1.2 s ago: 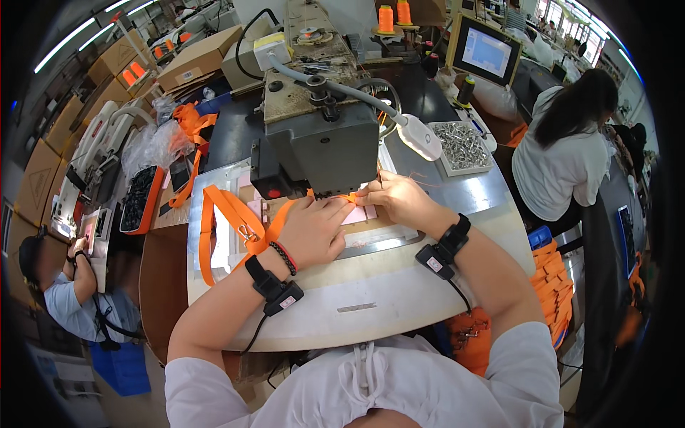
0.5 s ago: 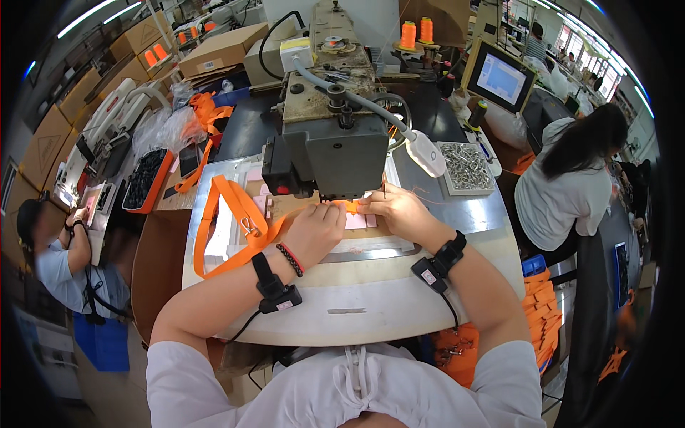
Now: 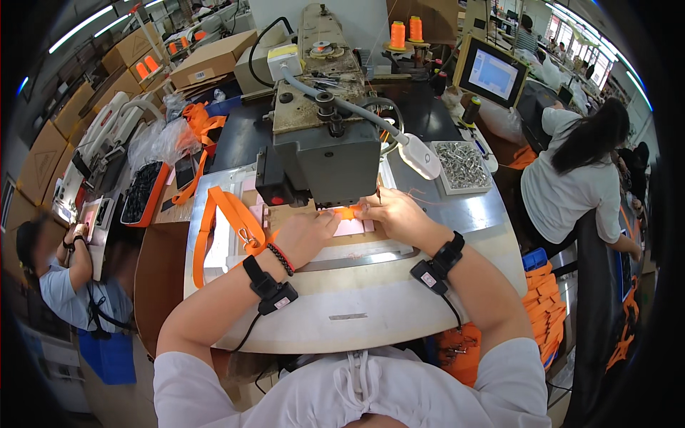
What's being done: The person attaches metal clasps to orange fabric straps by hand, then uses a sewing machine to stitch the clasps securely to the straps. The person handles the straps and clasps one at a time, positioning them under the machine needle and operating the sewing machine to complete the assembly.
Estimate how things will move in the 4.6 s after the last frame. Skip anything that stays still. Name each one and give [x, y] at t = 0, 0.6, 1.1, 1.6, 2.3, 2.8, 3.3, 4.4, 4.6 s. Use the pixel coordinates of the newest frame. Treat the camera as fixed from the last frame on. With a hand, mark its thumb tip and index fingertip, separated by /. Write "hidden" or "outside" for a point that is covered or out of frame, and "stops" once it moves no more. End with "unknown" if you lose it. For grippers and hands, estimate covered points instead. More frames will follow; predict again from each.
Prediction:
left hand: [323, 231]/[335, 215] [324, 230]/[337, 215] [321, 230]/[332, 216] [319, 227]/[332, 219] [319, 226]/[331, 219] [317, 222]/[329, 217] [321, 224]/[332, 215] [309, 292]/[310, 296] [320, 264]/[319, 271]
right hand: [375, 221]/[358, 215] [376, 218]/[363, 207] [378, 223]/[361, 215] [376, 222]/[361, 216] [375, 223]/[361, 217] [377, 217]/[361, 212] [375, 217]/[360, 211] [358, 286]/[345, 288] [356, 251]/[343, 240]

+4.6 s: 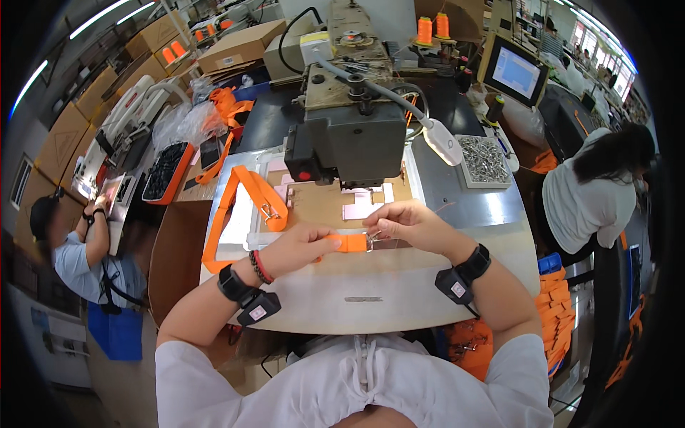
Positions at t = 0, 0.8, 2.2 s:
orange fabric strap with metal clasps: [250, 189] [249, 192] [244, 202]
left hand: [338, 246]/[337, 254] [346, 243]/[347, 254] [389, 319]/[407, 274]
right hand: [375, 235]/[362, 224] [370, 258]/[359, 239] [396, 227]/[400, 219]

